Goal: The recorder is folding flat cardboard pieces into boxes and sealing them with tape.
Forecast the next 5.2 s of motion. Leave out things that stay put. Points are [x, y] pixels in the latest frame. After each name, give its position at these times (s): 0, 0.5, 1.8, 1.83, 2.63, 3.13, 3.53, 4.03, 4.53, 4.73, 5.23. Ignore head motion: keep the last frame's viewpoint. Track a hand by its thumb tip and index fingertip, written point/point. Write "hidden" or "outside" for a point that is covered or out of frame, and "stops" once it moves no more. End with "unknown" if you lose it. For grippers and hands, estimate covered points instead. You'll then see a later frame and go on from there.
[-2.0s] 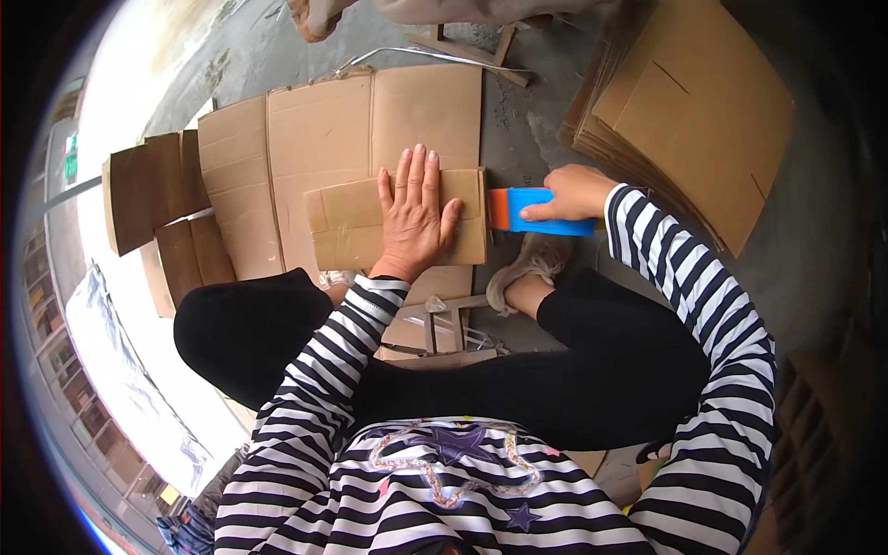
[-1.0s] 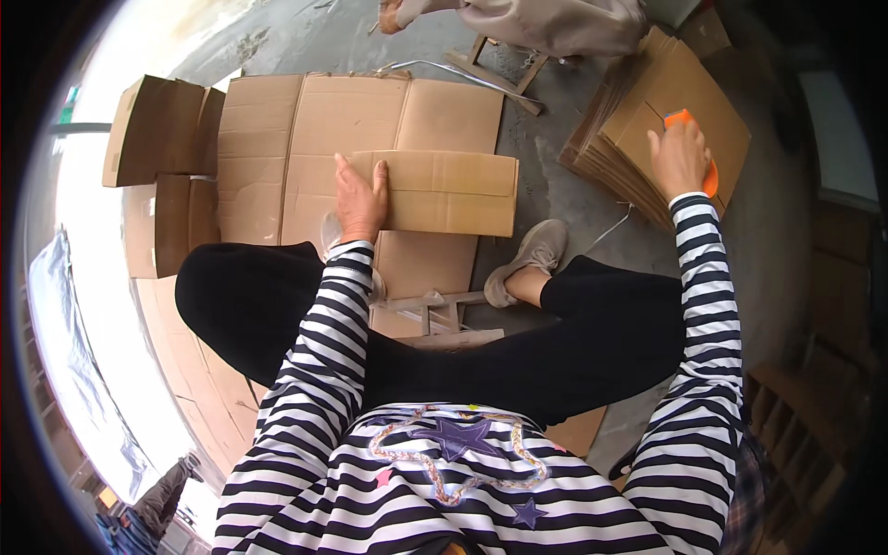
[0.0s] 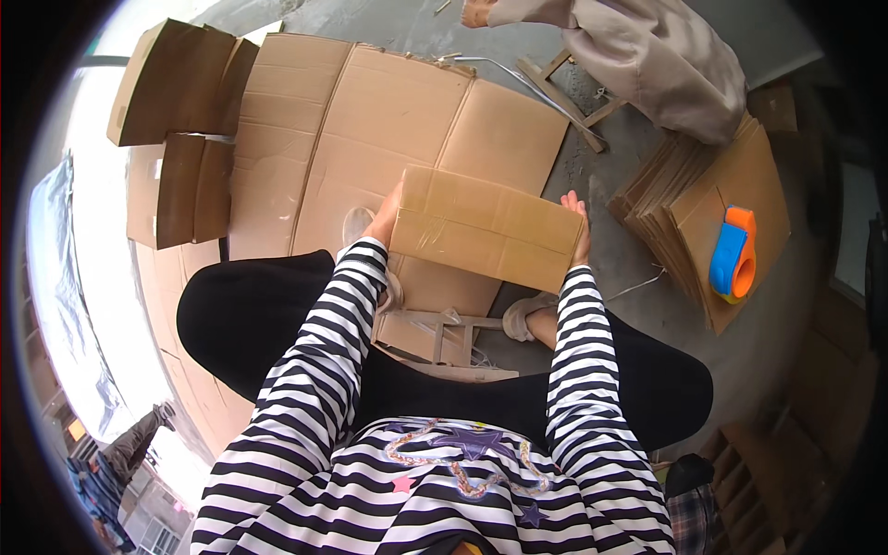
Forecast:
brown cardboard box: [486, 229] [293, 90] [115, 229] stops
blue and orange tape dispenser: [733, 254] [733, 254] [733, 254] [733, 254] [722, 244] [770, 285] [727, 248] stops
brown cardboard box: [727, 226] [727, 226] [727, 226] [727, 226] [739, 214] [780, 286] [539, 330] [474, 202] [468, 223] [471, 224] [475, 202]
left hand: [406, 168]/[425, 180] [141, 111]/[188, 96] [429, 118]/[441, 95] [512, 140]/[517, 122] [687, 211]/[668, 189] [712, 269]/[707, 226] [413, 389]/[421, 358] [474, 274]/[454, 246] [468, 243]/[435, 216] [464, 242]/[428, 207] [393, 185]/[386, 135]
right hand: [583, 202]/[568, 191] [488, 25]/[458, 0] outside outside [697, 259]/[712, 262] [759, 289]/[753, 284] [716, 246]/[730, 255] [461, 205]/[491, 174] [464, 213]/[494, 175] [476, 213]/[506, 177] [541, 173]/[540, 161]

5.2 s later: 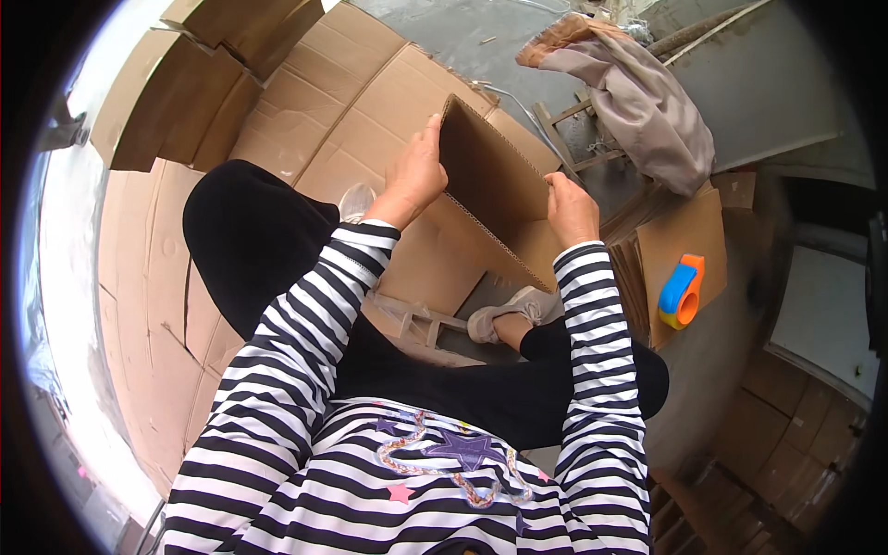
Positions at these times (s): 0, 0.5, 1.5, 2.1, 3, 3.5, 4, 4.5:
brown cardboard box: [497, 194] [497, 203] [497, 200] [500, 212] [483, 219] [499, 205] [490, 233] [486, 232]
left hand: [426, 164]/[435, 120] [417, 178]/[425, 165] [467, 174]/[443, 165] [449, 203]/[482, 156] [436, 286]/[433, 248] [466, 263]/[439, 207] [474, 275]/[462, 219] [494, 250]/[503, 217]
right hand: [549, 188]/[549, 180] [564, 208]/[586, 222] [499, 253]/[509, 243] [502, 233]/[564, 232] [526, 150]/[524, 140] [542, 150]/[541, 148] [519, 169]/[520, 170] [503, 170]/[512, 161]

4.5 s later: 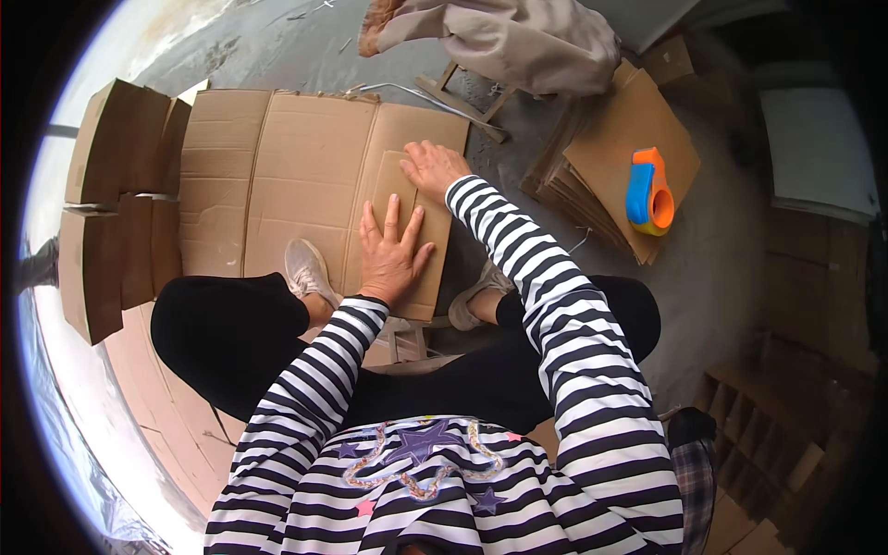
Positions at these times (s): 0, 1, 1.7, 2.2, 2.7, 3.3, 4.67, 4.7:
blue and orange tape dispenser: [648, 190] [617, 179] [430, 168] [445, 169] [448, 175] [459, 189] [446, 185] [446, 185]
brown cardboard box: [412, 233] [423, 225] [394, 243] stops
left hand: [431, 244]/[424, 209] [445, 238]/[435, 203] [391, 203]/[389, 193] [390, 147]/[399, 164] [404, 154]/[413, 165] [393, 166]/[402, 174] [429, 267]/[426, 236] [431, 273]/[428, 240]
right hand: [406, 163]/[415, 149] [639, 189]/[628, 193] [432, 172]/[444, 173] [442, 175]/[453, 175] [443, 176]/[461, 181] [453, 190]/[470, 192] [442, 182]/[461, 189] [443, 181]/[460, 189]

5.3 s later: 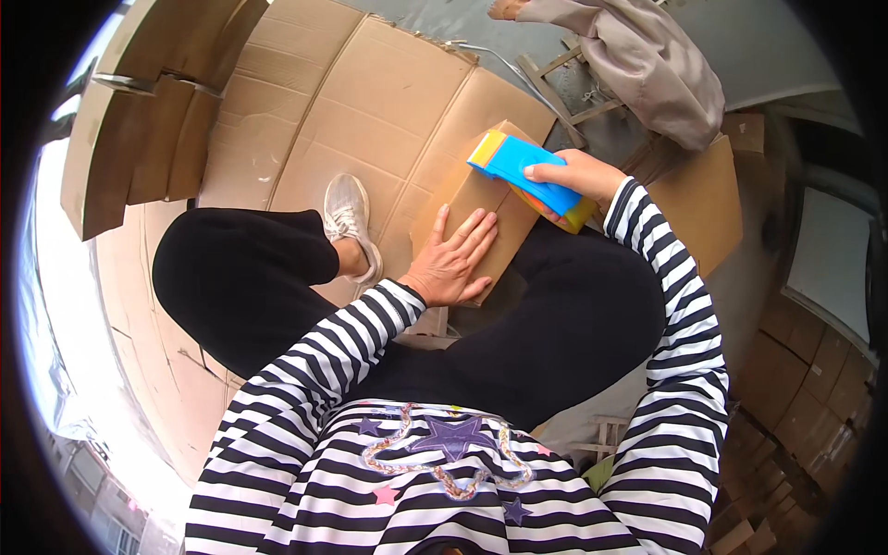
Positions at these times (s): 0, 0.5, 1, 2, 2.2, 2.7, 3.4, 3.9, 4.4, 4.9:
blue and orange tape dispenser: [527, 176] [527, 174] [526, 175] [572, 225] [568, 225] [563, 238] [542, 221] [555, 156] [564, 136] [638, 194]
brown cardboard box: [475, 218] [480, 213] [480, 211] [487, 206] [487, 208] [488, 209] [490, 211] [469, 205] [484, 182] [488, 176]
left hand: [489, 280]/[497, 229] [485, 273]/[518, 252] [491, 268]/[509, 258] [492, 265]/[514, 238] [507, 247]/[521, 181] unknown
right hand: [529, 174]/[537, 188] [523, 172]/[530, 185] [518, 165]/[529, 185] [575, 220]/[579, 233] [572, 219]/[573, 227] [573, 238]/[569, 243] [529, 210]/[543, 214] [537, 156]/[552, 173] [545, 144]/[561, 156] [645, 214]/[638, 204]

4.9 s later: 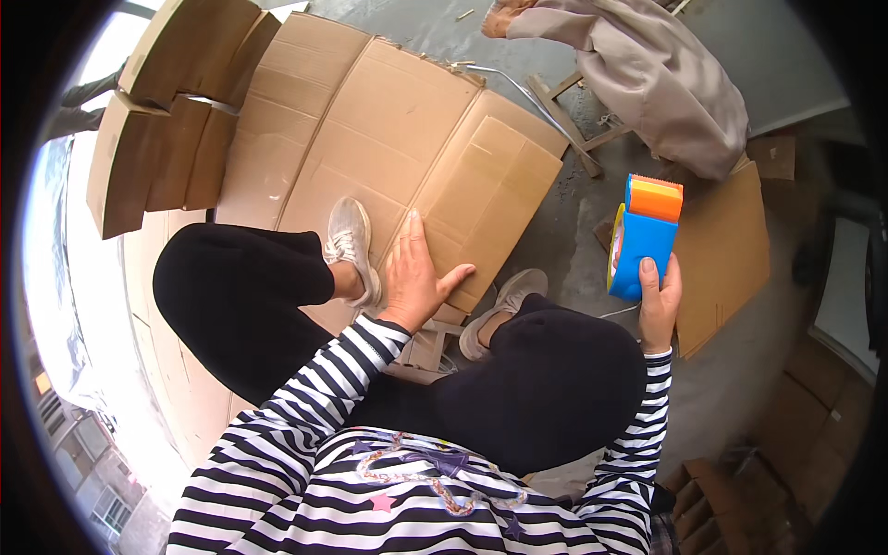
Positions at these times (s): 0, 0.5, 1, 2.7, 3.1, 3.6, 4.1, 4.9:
blue and orange tape dispenser: [644, 237] [565, 269] [540, 277] [546, 267] [579, 275] [599, 288] [610, 286] [589, 293]
left hand: [472, 272]/[416, 213] [475, 202]/[488, 208] [461, 214]/[483, 237] [473, 242]/[497, 224] [360, 214]/[383, 168] [458, 307]/[465, 279] [463, 308]/[466, 286] [457, 300]/[459, 274]
right hand: [648, 262]/[645, 247] [587, 289]/[584, 251] [549, 300]/[562, 273] [552, 290]/[586, 265] [574, 322]/[601, 274] [590, 364]/[616, 272] [599, 362]/[620, 263] [583, 357]/[603, 267]

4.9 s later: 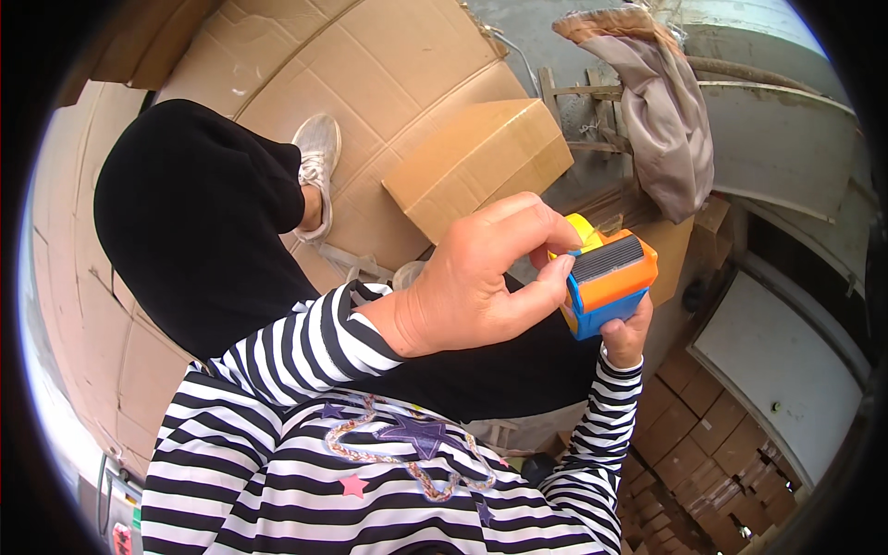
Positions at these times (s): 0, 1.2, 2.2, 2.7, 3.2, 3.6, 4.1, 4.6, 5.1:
blue and orange tape dispenser: [605, 280] [524, 246] [499, 228] [501, 228] [500, 222] [490, 222] [524, 272] [513, 261] [524, 286]
left hand: [555, 271]/[573, 252] [446, 136]/[442, 149] [443, 168]/[440, 173] [447, 184]/[458, 164] [435, 194]/[426, 190] [439, 277]/[465, 277] [435, 274]/[457, 275] [458, 269]/[490, 217] [454, 269]/[484, 210]
right hand: [606, 329]/[609, 261] [543, 258]/[539, 249] [499, 224]/[524, 240] [502, 225]/[522, 237] [500, 213]/[519, 235] [485, 217]/[502, 240] [528, 271]/[533, 281] [516, 263]/[526, 267] [529, 291]/[535, 288]

